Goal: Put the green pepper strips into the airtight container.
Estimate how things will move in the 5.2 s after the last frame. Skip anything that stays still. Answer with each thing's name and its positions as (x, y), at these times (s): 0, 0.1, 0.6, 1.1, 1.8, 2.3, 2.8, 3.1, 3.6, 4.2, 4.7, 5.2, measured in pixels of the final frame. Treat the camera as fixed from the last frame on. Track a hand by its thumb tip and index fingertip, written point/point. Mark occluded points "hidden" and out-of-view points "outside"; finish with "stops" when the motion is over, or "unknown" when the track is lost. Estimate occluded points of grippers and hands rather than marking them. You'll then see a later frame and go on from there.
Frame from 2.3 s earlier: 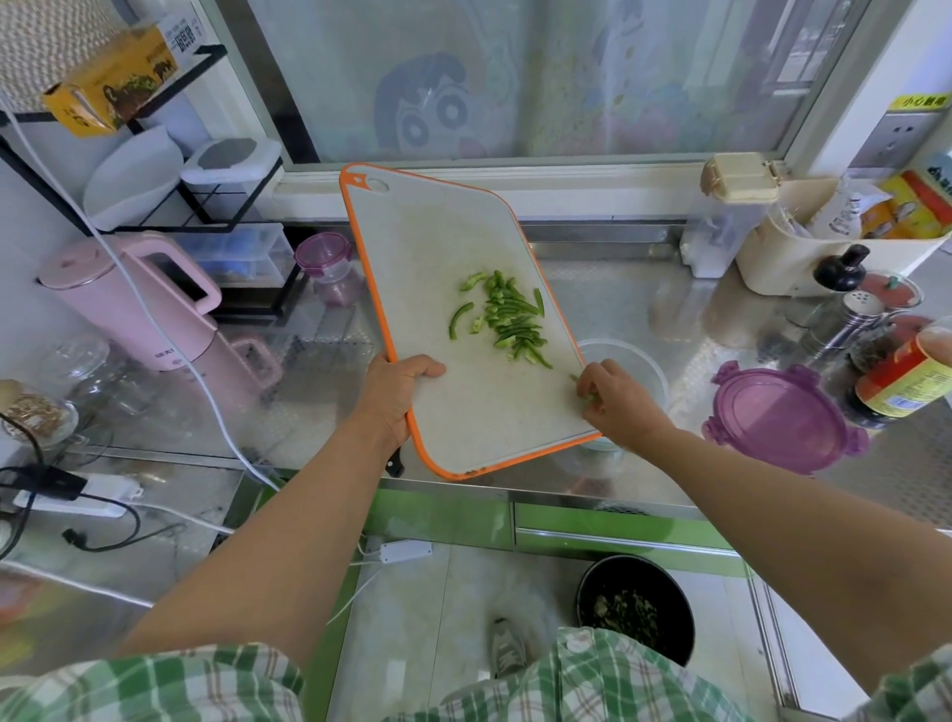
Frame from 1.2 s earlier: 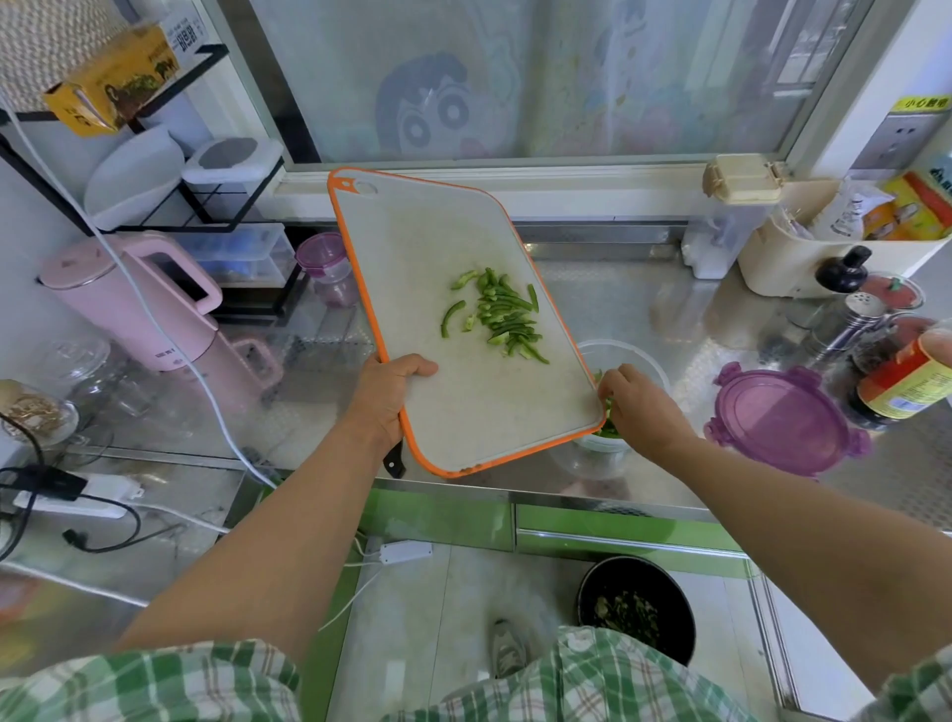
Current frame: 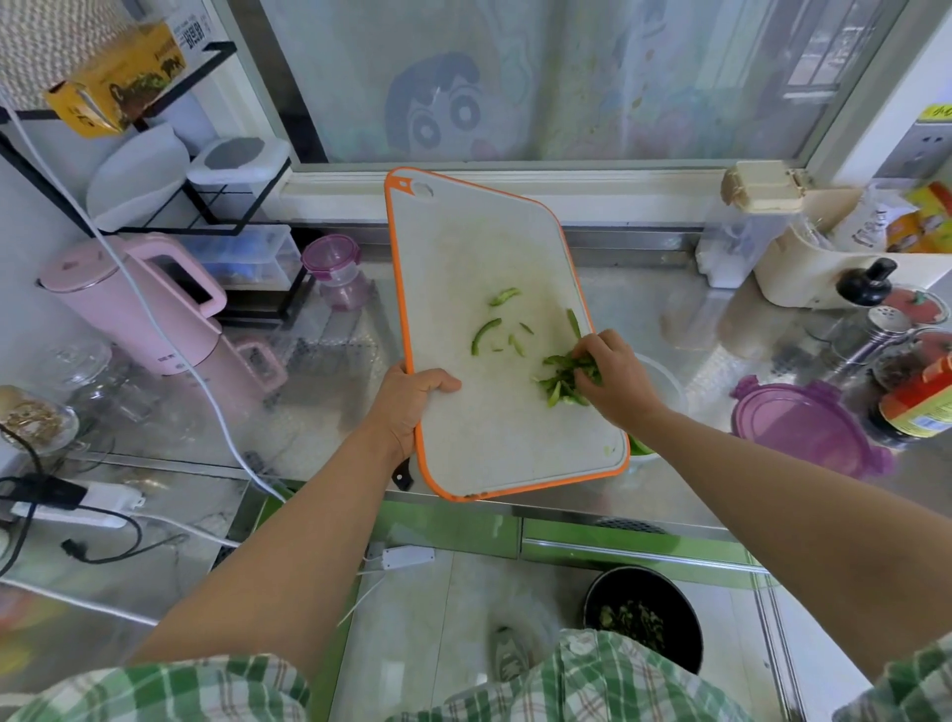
green pepper strips: (568, 375) (579, 381) (583, 396) (612, 406) hidden hidden (648, 451) stops
right hand: (582, 374)/(578, 360) (600, 383)/(598, 370) (562, 377)/(562, 349) (621, 397)/(624, 392) (580, 410)/(582, 402) (608, 423)/(610, 414) (596, 373)/(589, 353) (578, 341)/(574, 323) (626, 391)/(619, 382) (499, 367)/(505, 322) (501, 370)/(510, 327) (522, 384)/(528, 339)

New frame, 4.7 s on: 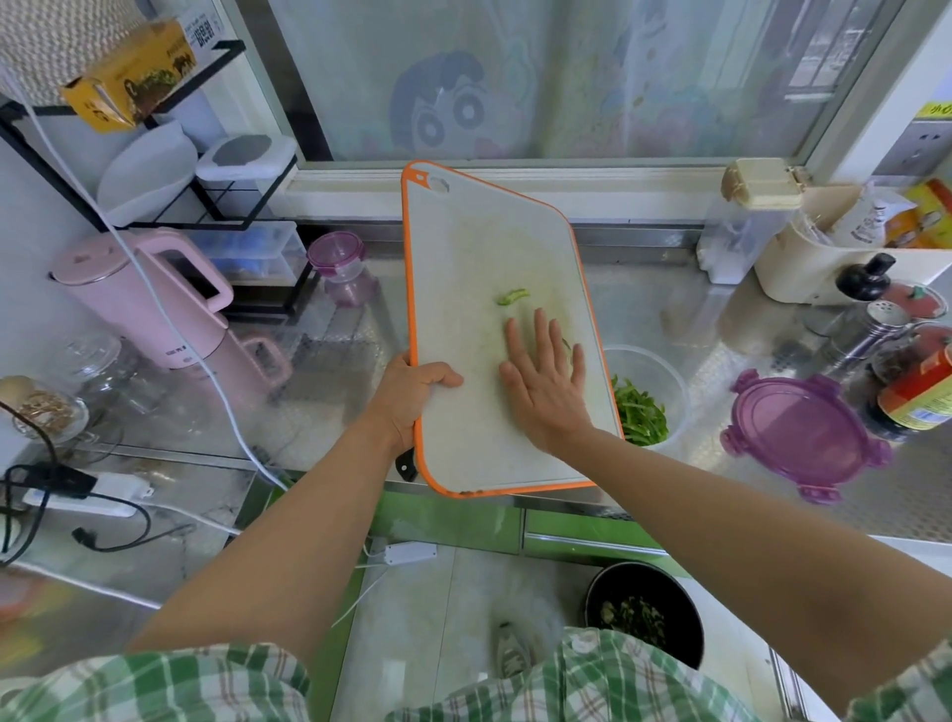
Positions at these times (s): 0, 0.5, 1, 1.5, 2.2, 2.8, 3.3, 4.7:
white cutting board with orange rim: (504, 330) (504, 333) (505, 337) (504, 339) (502, 341) (498, 338) (493, 341) (481, 332)
right hand: (506, 360)/(514, 318) (527, 374)/(532, 330) (533, 404)/(525, 355) (554, 421)/(548, 372) (583, 412)/(598, 377) (502, 339)/(492, 290) (590, 375)/(587, 380) (602, 399)/(608, 368)

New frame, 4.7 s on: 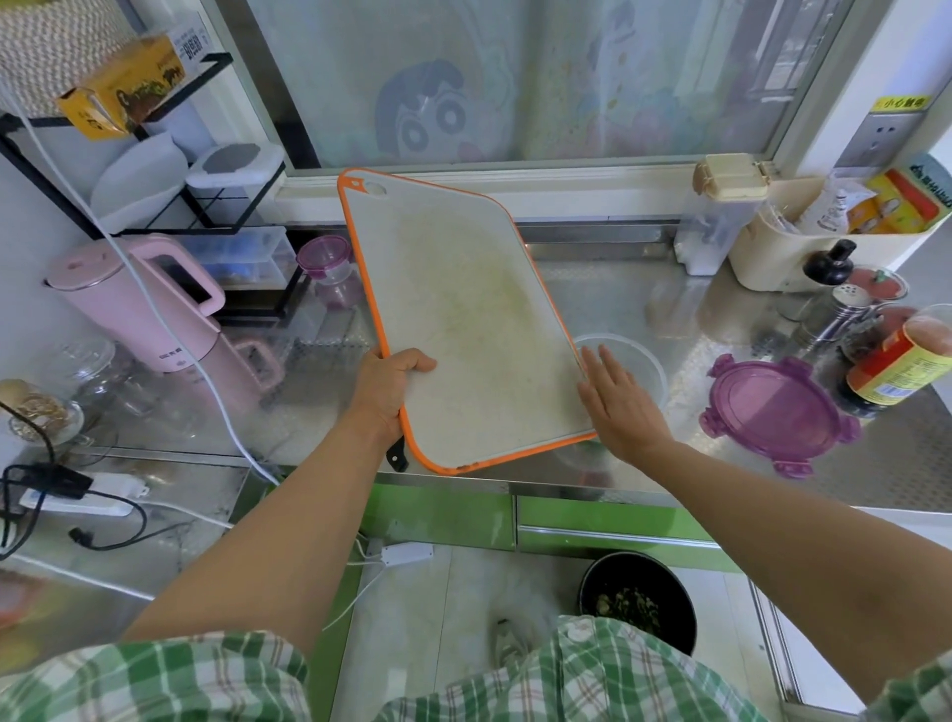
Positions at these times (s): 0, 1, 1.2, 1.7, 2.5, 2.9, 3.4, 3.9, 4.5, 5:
white cutting board with orange rim: (463, 320) (452, 322) (444, 319) (437, 319) (432, 324) (422, 338) (454, 332) (507, 341) stops
green pepper strips: (615, 388) (615, 388) (615, 388) (615, 388) (615, 388) (610, 396) (684, 367) (694, 356) stops
clear round plastic container: (620, 380) (620, 380) (620, 380) (620, 380) (620, 380) (610, 386) (691, 357) (703, 346) stops
left hand: (434, 370)/(432, 349) (431, 373)/(424, 356) (428, 372)/(419, 356) (427, 371)/(419, 353) (427, 372)/(413, 359) (426, 378)/(413, 371) (469, 369)/(457, 364) (534, 378)/(523, 368) (503, 392)/(511, 402) (418, 407)/(420, 402)
right hand: (581, 383)/(586, 354) (588, 387)/(602, 361) (566, 410)/(561, 373) (601, 409)/(609, 381) (638, 389)/(658, 361) (618, 422)/(612, 431) (691, 407)/(685, 404) (618, 383)/(604, 388) (587, 377)/(601, 363) (520, 387)/(518, 370)

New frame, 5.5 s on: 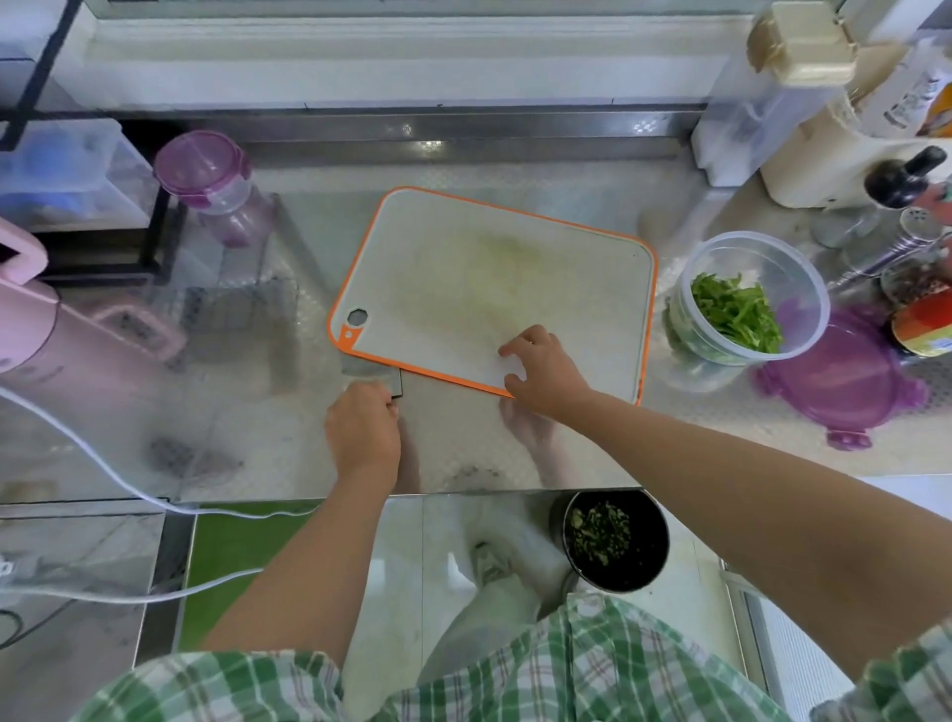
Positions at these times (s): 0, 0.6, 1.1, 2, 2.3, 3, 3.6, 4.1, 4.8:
green pepper strips: (735, 311) (735, 311) (744, 323) (922, 407) outside stops
clear round plastic container: (748, 299) (748, 299) (729, 313) (727, 358) (729, 359) (730, 359) (714, 381) (708, 390) (727, 407)
large purple snap-lock lid: (840, 372) (840, 372) (840, 372) (840, 372) (853, 368) (883, 335) (731, 349) (721, 364) (738, 394)
left hand: (386, 408)/(388, 415) (424, 392)/(416, 404) (603, 324)/(600, 321) (735, 374)/(714, 381) (776, 437)/(756, 413) (752, 421)/(735, 384) (681, 401)/(653, 365) (693, 379)/(653, 365) (793, 453)/(708, 342)
right hand: (511, 371)/(503, 347) (567, 344)/(552, 327) (698, 367)/(687, 345) (786, 366)/(768, 354) (818, 419)/(835, 392) (887, 376)/(896, 353) (847, 349)/(819, 333) (792, 373)/(786, 365) (781, 376)/(803, 388)

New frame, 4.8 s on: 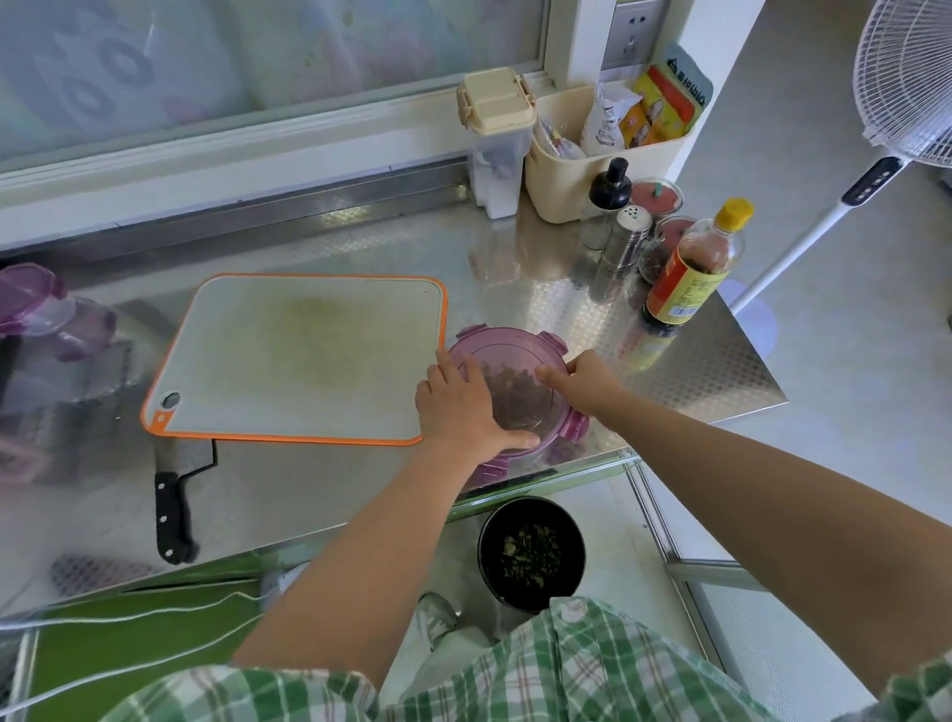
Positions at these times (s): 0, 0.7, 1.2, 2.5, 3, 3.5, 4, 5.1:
white cutting board with orange rim: (302, 356) (302, 356) (302, 356) (302, 356) (302, 356) (302, 356) (302, 356) (329, 365)
green pepper strips: (515, 399) (515, 399) (531, 402) (539, 428) (540, 418) (541, 398) (531, 393) (547, 365)
clear round plastic container: (507, 406) (505, 401) (509, 411) (535, 429) (535, 416) (537, 405) (539, 395) (551, 376)
large purple snap-lock lid: (507, 393) (505, 389) (509, 403) (538, 423) (537, 409) (539, 398) (543, 385) (555, 364)
black-handled cleaver: (174, 485) (174, 485) (174, 485) (174, 485) (174, 485) (174, 485) (174, 485) (148, 483)
left hand: (539, 436)/(463, 354) (532, 440)/(469, 346) (533, 417)/(488, 341) (527, 436)/(463, 359) (513, 410)/(450, 372) (530, 393)/(485, 366) (491, 388)/(461, 387) (196, 510)/(170, 480)
right hand: (533, 369)/(561, 375) (506, 375)/(550, 360) (506, 371)/(536, 337) (518, 377)/(554, 363) (542, 363)/(585, 367) (534, 418)/(572, 331) (523, 438)/(519, 351) (365, 446)/(356, 426)

